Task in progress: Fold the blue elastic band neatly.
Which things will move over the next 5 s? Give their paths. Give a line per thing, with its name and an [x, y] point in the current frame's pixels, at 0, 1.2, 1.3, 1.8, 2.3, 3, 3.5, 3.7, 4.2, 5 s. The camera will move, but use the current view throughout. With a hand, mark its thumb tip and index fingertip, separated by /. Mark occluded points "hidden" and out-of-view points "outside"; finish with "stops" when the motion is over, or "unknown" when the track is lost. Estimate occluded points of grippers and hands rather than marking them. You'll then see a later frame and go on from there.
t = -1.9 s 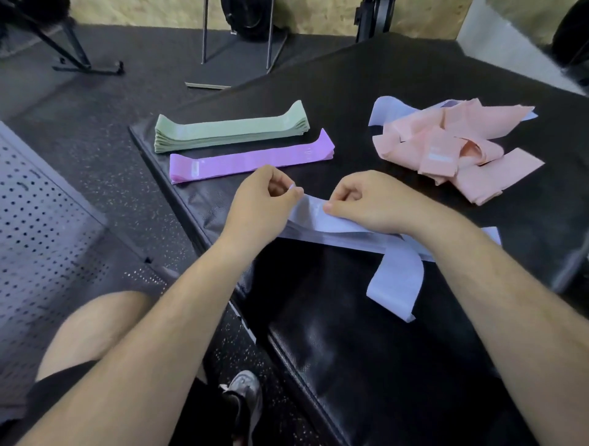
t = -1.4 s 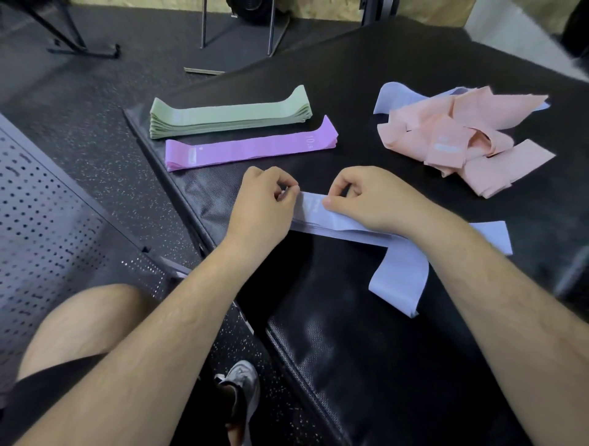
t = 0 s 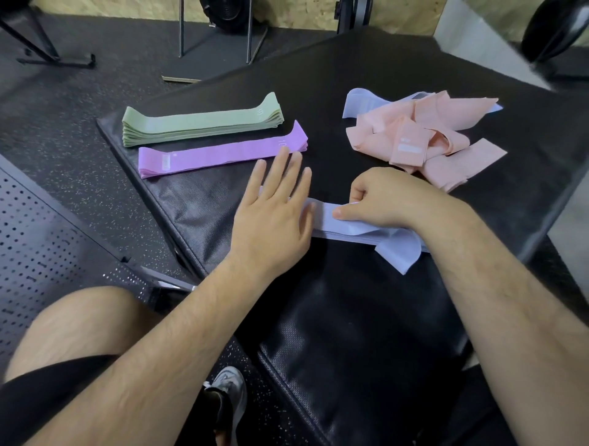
blue elastic band: [348, 222] [375, 223] [380, 224] [386, 223] [386, 222] [356, 221] [351, 221] [355, 225] stops
blue elastic band: [370, 102] [370, 102] [370, 102] [370, 102] [370, 102] [370, 102] [370, 102] [370, 102] [370, 102] [402, 73]
left hand: [307, 202]/[301, 169] [379, 224]/[371, 196] [378, 223]/[369, 197] [380, 223]/[371, 194] [379, 223]/[368, 200] [365, 242]/[365, 197] [363, 237]/[364, 201] [364, 207]/[367, 181] [362, 136]/[368, 115] [354, 65]/[374, 54]
right hand: [333, 212]/[358, 214] [381, 214]/[395, 219] [379, 215]/[396, 219] [415, 219]/[418, 207] [429, 226]/[429, 224] [376, 244]/[369, 209] [369, 242]/[362, 211] [375, 204]/[362, 183] [402, 128]/[387, 115] [399, 110]/[394, 81]

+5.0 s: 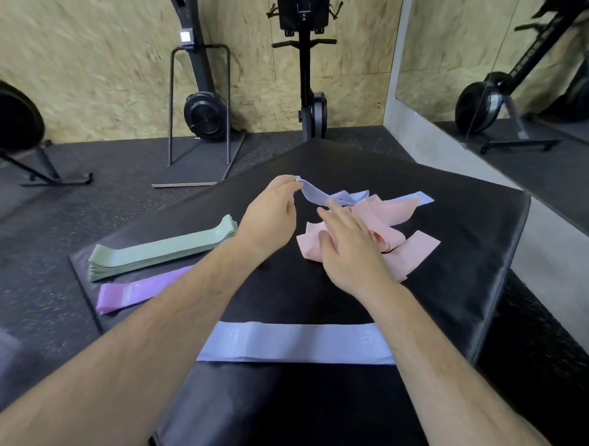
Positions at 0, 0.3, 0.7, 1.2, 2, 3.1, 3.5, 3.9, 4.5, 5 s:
blue elastic band: [327, 197] [314, 191] [315, 241] [310, 421] [300, 354] [306, 368] [294, 352] [285, 354] [295, 354] [300, 358]
left hand: [284, 198]/[300, 186] [282, 165]/[307, 148] [255, 111]/[283, 98] [222, 328]/[244, 299] [221, 312]/[221, 302] [249, 340]/[244, 315] [250, 338]/[244, 311] [250, 336]/[242, 304] [290, 340]/[283, 308] [289, 333]/[284, 299]
right hand: [325, 230]/[319, 206] [326, 200]/[316, 171] [317, 149]/[296, 134] [274, 332]/[275, 314] [254, 324]/[276, 333] [248, 332]/[272, 332] [279, 330]/[297, 332] [287, 337]/[309, 333] [312, 333]/[324, 336] [339, 332]/[351, 331]

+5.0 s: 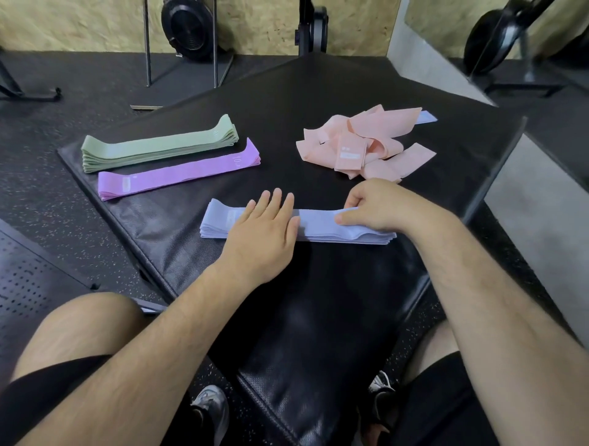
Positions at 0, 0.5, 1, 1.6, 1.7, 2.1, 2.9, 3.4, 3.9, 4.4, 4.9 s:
blue elastic band: [304, 223] [291, 223] [294, 222] [325, 218] stops
blue elastic band: [426, 118] [426, 118] [426, 118] [426, 118] [426, 118] [426, 118] [426, 114] [417, 75] [418, 50] [378, 167] [329, 295]
left hand: [291, 216]/[285, 191] [340, 223]/[331, 199] [343, 226]/[347, 202] [368, 226]/[366, 201] [370, 215]/[369, 187] [396, 144]/[398, 118] [411, 118]/[411, 118] [407, 65]/[423, 70] outside outside/[367, 37] [266, 235]/[254, 246]
right hand: [336, 218]/[347, 218] [356, 220]/[355, 216] [371, 225]/[369, 222] [374, 223]/[369, 217] [377, 205]/[370, 200] [414, 139]/[403, 124] [436, 136]/[437, 117] [439, 98]/[443, 66] outside [397, 47]/[367, 50] [283, 241]/[292, 258]

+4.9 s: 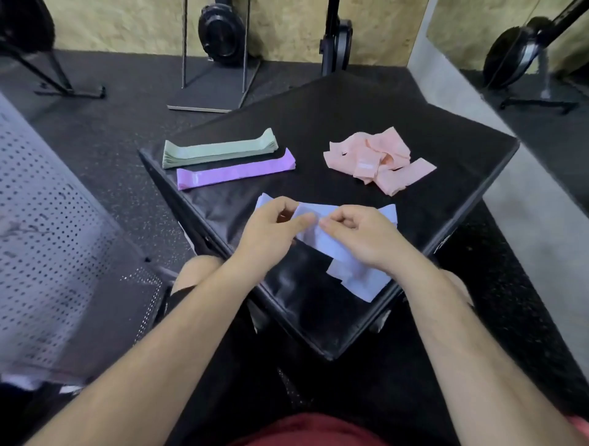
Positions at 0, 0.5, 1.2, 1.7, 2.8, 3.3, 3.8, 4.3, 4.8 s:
blue elastic band: [348, 257] [327, 212] [317, 207] [324, 211] [336, 208] [339, 202] [312, 198] [335, 204] [335, 204]
left hand: [311, 217]/[302, 224] [272, 196]/[270, 199] [266, 197]/[266, 199] [290, 204]/[287, 199] [328, 210]/[321, 199] [332, 213]/[322, 196] [341, 217]/[346, 197] [357, 228]/[361, 210] [354, 230]/[359, 209]
right hand: [321, 221]/[325, 233] [304, 204]/[321, 216] [297, 204]/[324, 202] [299, 205]/[316, 217] [331, 208]/[346, 214] [364, 210]/[366, 204] [373, 216]/[370, 215] [385, 222]/[374, 214] [388, 223]/[380, 215]

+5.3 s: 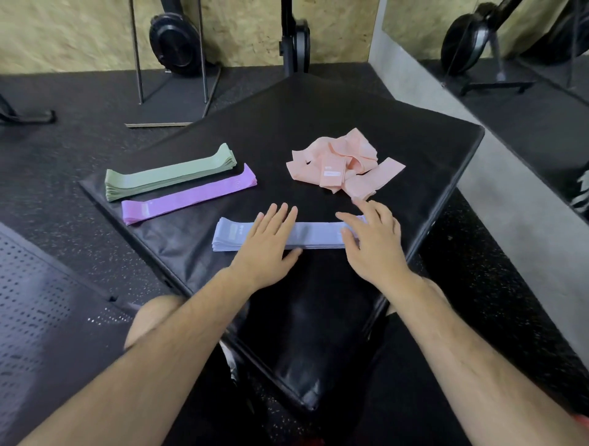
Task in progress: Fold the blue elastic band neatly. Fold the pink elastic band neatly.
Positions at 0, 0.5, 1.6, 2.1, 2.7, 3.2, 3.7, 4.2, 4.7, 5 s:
blue elastic band: [296, 234] [287, 236] [286, 239] [287, 241] [249, 234] [209, 211] [214, 208] stops
stack of blue elastic bands: [294, 236] [289, 238] [289, 244] [289, 247] [252, 235] [213, 214] [217, 211] [219, 212] [213, 215] [213, 215]
left hand: [297, 245]/[291, 206] [285, 245]/[285, 224] [257, 247]/[254, 231] [228, 258]/[221, 251] [182, 242]/[177, 238] [154, 223]/[152, 221] [154, 221]/[151, 217] [164, 223]/[144, 218] [203, 230]/[191, 211] [297, 224]/[301, 202]
right hand: [346, 230]/[340, 215] [310, 234]/[309, 225] [324, 244]/[326, 230] [352, 252]/[361, 241] [318, 221]/[322, 211] [271, 192]/[277, 181] [272, 193]/[270, 179] [273, 194]/[274, 189] [279, 216]/[284, 195] [311, 229]/[314, 204]

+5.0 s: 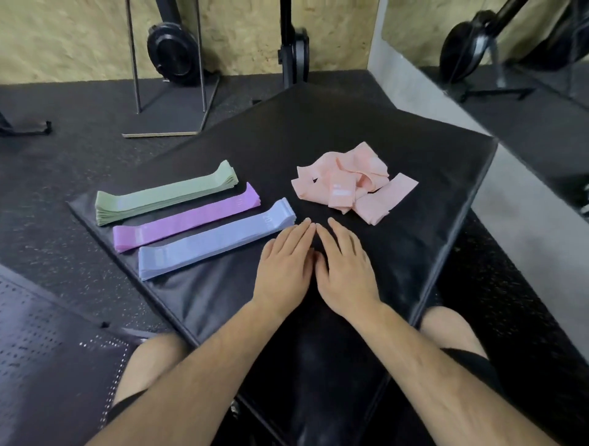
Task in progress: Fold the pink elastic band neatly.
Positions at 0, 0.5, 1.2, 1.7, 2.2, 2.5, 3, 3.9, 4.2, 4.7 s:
pink elastic band: [341, 189] [341, 189] [319, 218] [289, 259] [250, 284] [241, 275] [276, 274] [293, 278] [288, 281] [306, 279]
left hand: [307, 253]/[310, 227] [337, 230]/[338, 209] [304, 276]/[315, 253] [258, 297]/[258, 295] [210, 296]/[225, 276] [207, 269]/[210, 256] [226, 257]/[231, 247] [232, 279]/[236, 270] [226, 288]/[225, 264] [296, 285]/[289, 255]
right hand: [322, 257]/[324, 228] [349, 229]/[349, 208] [337, 277]/[327, 258] [290, 332]/[275, 320] [234, 271]/[228, 277] [223, 254]/[228, 267] [238, 262]/[256, 264] [297, 279]/[320, 277] [299, 281]/[320, 279] [312, 275]/[323, 273]

